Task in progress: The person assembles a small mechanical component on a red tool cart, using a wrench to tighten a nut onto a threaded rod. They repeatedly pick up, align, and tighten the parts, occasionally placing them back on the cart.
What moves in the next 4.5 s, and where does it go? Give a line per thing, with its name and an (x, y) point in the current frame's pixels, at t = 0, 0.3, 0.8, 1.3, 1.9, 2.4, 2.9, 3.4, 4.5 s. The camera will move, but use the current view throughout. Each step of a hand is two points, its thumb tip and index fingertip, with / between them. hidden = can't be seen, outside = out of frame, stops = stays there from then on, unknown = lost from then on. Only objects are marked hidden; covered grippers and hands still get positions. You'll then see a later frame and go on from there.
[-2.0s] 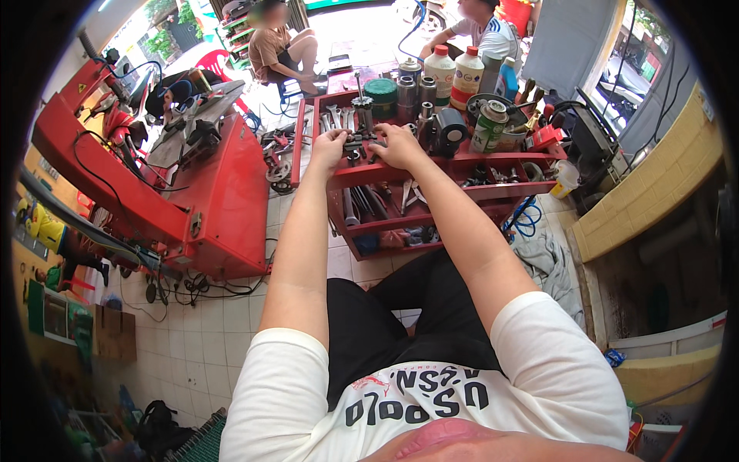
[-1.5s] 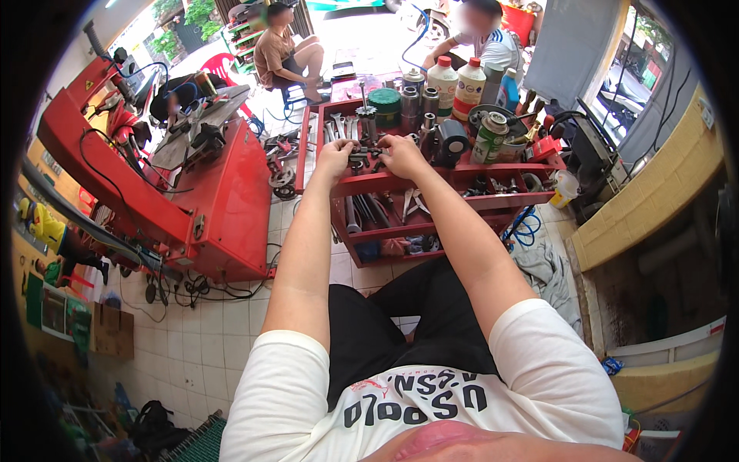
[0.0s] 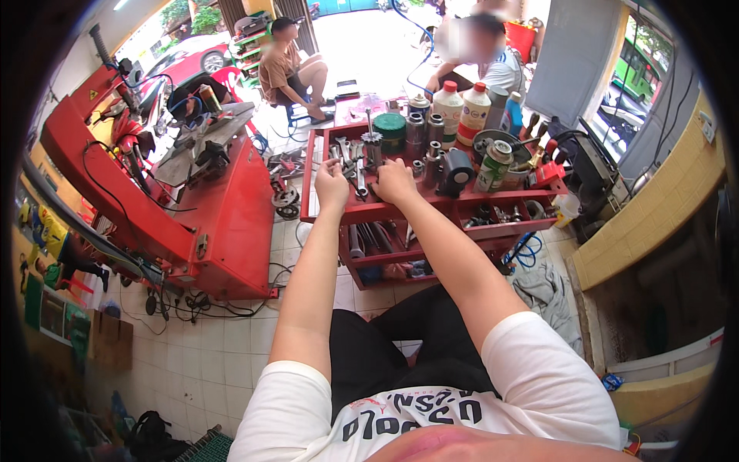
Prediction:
right hand: (378, 185)/(383, 177) (383, 183)/(383, 178) (382, 183)/(378, 175) (385, 170)/(384, 159) (392, 158)/(391, 156) (380, 171)/(386, 155) (378, 171)/(379, 159) (379, 170)/(379, 157) (383, 169)/(380, 156)

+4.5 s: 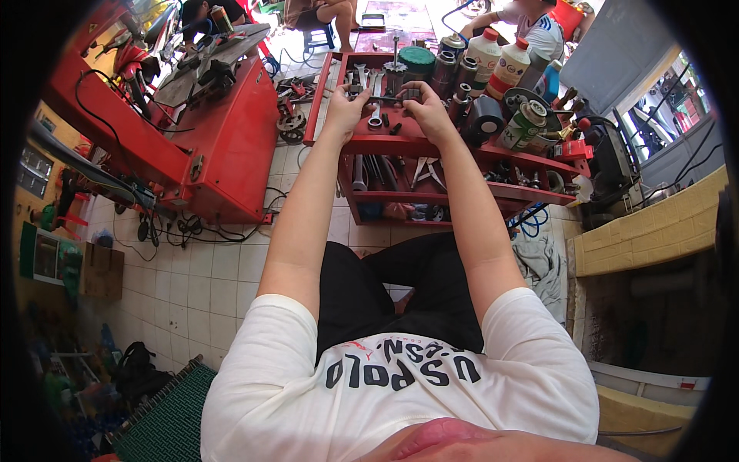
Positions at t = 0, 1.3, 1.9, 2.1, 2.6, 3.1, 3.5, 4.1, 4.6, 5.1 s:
left hand: (369, 89)/(358, 86) (377, 97)/(362, 90) (361, 89)/(355, 81) (366, 96)/(359, 78) (372, 96)/(363, 85) (361, 89)/(366, 93) (363, 100)/(366, 83) (349, 94)/(354, 99) (371, 99)/(360, 80) (354, 89)/(355, 83)

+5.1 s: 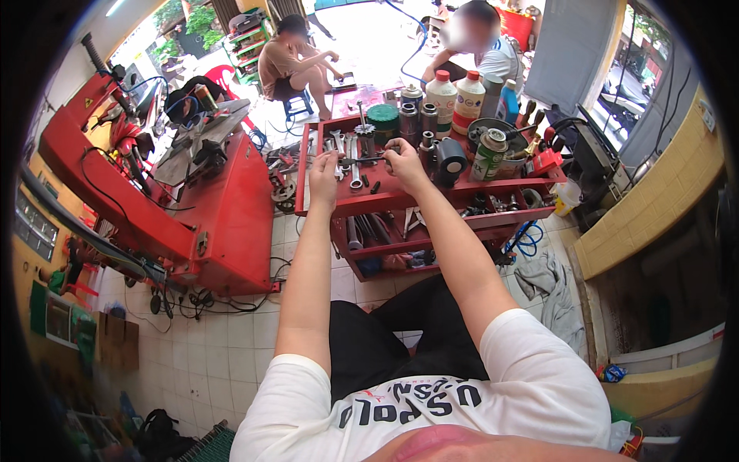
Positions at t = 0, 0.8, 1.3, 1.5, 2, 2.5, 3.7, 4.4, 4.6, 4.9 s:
left hand: (334, 157)/(335, 151) (342, 171)/(341, 150) (345, 161)/(340, 149) (340, 164)/(336, 147) (339, 157)/(341, 151) (343, 164)/(340, 150) (350, 160)/(347, 153) (344, 161)/(336, 150) stops

